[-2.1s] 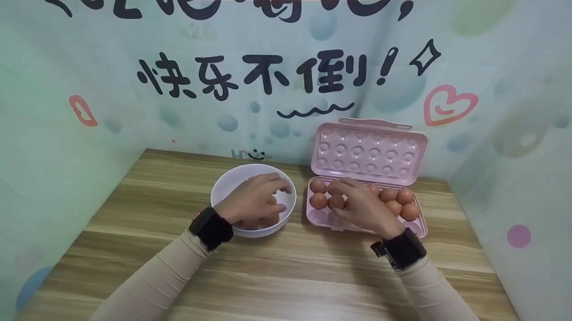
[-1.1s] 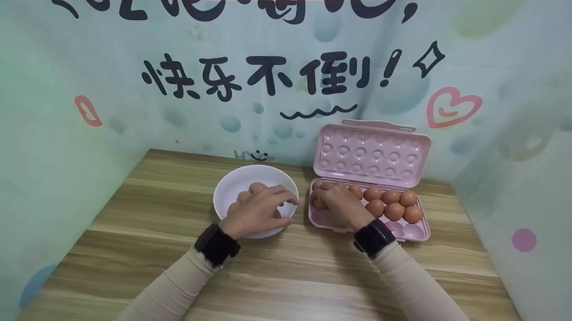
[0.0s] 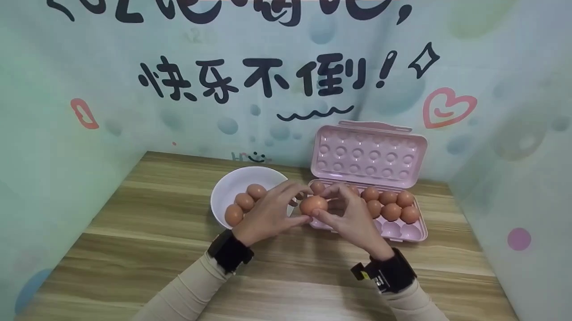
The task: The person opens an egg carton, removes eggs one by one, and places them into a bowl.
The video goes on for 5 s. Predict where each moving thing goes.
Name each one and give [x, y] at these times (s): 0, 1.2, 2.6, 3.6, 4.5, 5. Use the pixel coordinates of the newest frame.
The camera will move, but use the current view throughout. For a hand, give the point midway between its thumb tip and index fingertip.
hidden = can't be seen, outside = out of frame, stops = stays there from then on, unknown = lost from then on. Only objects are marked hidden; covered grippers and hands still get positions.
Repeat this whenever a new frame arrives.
brown egg: [314, 206] [264, 192] [231, 202] hidden [228, 205] [228, 205]
left hand: [310, 199] [268, 186] [231, 194] [265, 193] [308, 202] [316, 211]
right hand: [316, 198] [333, 192] [329, 193] [335, 193] [330, 200] [330, 205]

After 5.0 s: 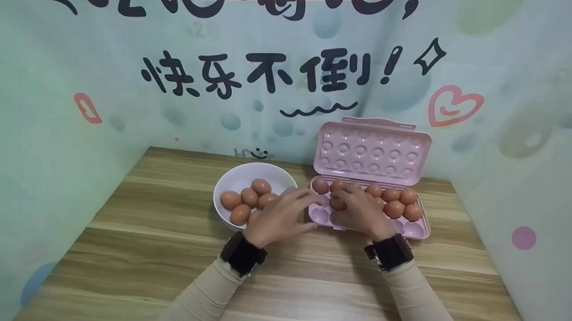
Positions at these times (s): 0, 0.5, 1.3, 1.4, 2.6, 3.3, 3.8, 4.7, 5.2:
brown egg: [338, 203] [337, 202] [330, 190] [329, 192] [294, 188] [254, 194] [256, 200] [258, 206] [258, 206]
left hand: [318, 207] [318, 206] [312, 190] [313, 190] [297, 184] [255, 188] [260, 193] [261, 194] [267, 189]
right hand: [333, 201] [334, 202] [330, 185] [328, 187] [330, 189] [336, 190] [336, 191] [337, 192] [345, 191]

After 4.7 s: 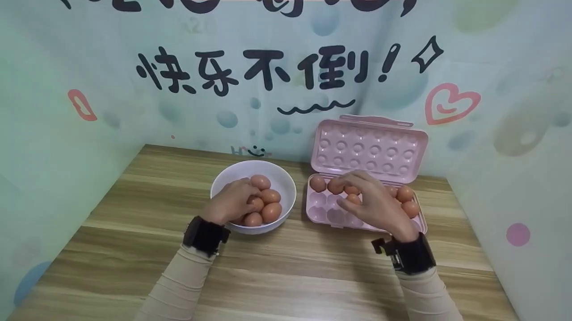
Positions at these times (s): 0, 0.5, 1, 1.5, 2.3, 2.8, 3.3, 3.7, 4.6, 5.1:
brown egg: [354, 200] [354, 200] [354, 200] [353, 202] [354, 203] [353, 186] [336, 187] [325, 193] [288, 175] [252, 179]
left hand: [258, 192] [264, 187] [296, 183] [321, 193] [321, 195] [317, 184] [319, 181] [324, 186] [290, 170] [252, 173]
right hand: [335, 190] [343, 188] [349, 192] [350, 201] [352, 199] [348, 181] [335, 181] [326, 186] [335, 181] [339, 181]

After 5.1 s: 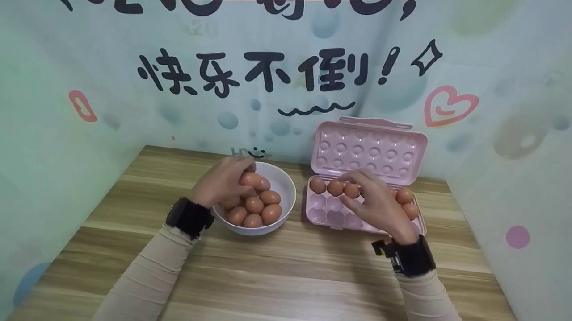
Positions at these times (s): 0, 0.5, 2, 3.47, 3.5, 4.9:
brown egg: [251, 180] [237, 186] hidden [234, 189] stops
brown egg: hidden hidden [371, 204] [370, 205] [370, 205] [337, 194]
left hand: [252, 174] [234, 178] [268, 180] [328, 207] [328, 207] [329, 190]
right hand: [338, 183] [340, 184] [361, 189] [370, 205] [370, 205] [338, 188]

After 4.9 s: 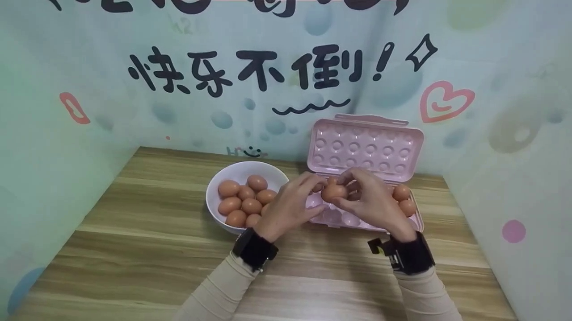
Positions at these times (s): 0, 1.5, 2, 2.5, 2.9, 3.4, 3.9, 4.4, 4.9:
brown egg: [333, 193] [271, 167] [249, 175] [243, 177] stops
left hand: [325, 188] [274, 163] [251, 167] [245, 168] [247, 168] [274, 172] [307, 194] [327, 210] [328, 216]
right hand: [334, 187] [370, 184] [382, 190] [381, 189] [381, 188] [382, 193] [380, 197] [379, 203] [385, 206]

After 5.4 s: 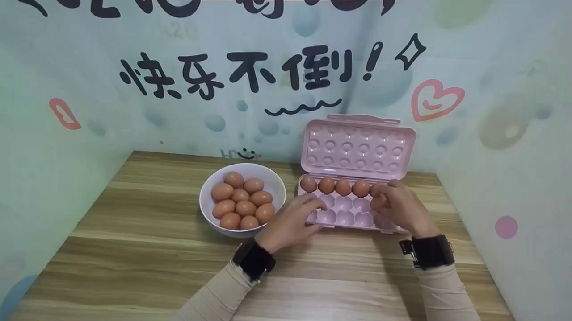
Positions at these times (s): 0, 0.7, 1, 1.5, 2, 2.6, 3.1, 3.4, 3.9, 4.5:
brown egg: [379, 202] [343, 204] [332, 210] [325, 210] [281, 188] [229, 203] stops
left hand: [322, 210] [324, 202] [330, 205] [327, 203] [281, 184] [234, 195] [228, 198] [234, 194] [262, 195] [302, 205]
right hand: [375, 196] [342, 197] [333, 204] [330, 203] [352, 189] [362, 185] [363, 186] [368, 184] [382, 186] [390, 201]

